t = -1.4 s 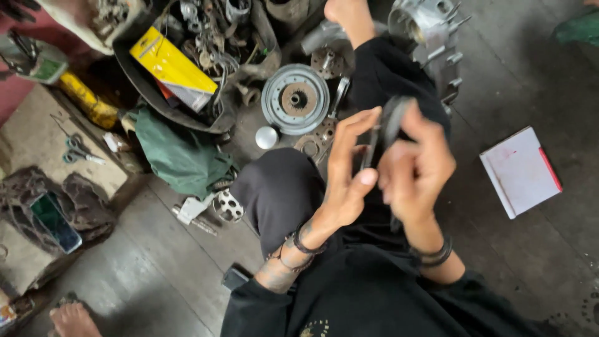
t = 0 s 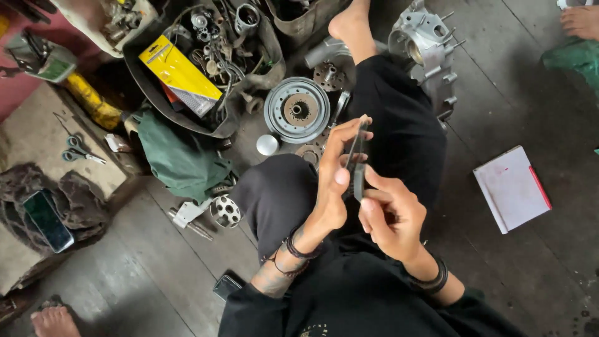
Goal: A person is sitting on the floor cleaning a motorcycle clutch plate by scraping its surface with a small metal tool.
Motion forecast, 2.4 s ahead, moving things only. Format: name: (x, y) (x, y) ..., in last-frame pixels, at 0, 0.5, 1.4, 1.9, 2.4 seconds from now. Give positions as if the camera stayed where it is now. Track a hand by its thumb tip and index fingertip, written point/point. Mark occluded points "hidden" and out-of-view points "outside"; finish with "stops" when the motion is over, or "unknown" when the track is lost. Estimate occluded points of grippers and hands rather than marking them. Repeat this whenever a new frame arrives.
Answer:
metal clutch plate ring: (356, 153) (366, 165) (359, 168) (330, 166) (332, 174)
small dark scraping brush: (360, 183) (388, 149) (365, 197) (358, 188) (374, 170)
left hand: (346, 175)/(370, 126) (353, 185)/(376, 132) (335, 183)/(371, 124) (312, 181)/(345, 121) (327, 188)/(340, 131)
right hand: (372, 189)/(371, 159) (391, 172)/(393, 138) (369, 209)/(362, 189) (369, 205)/(359, 188) (382, 190)/(377, 171)

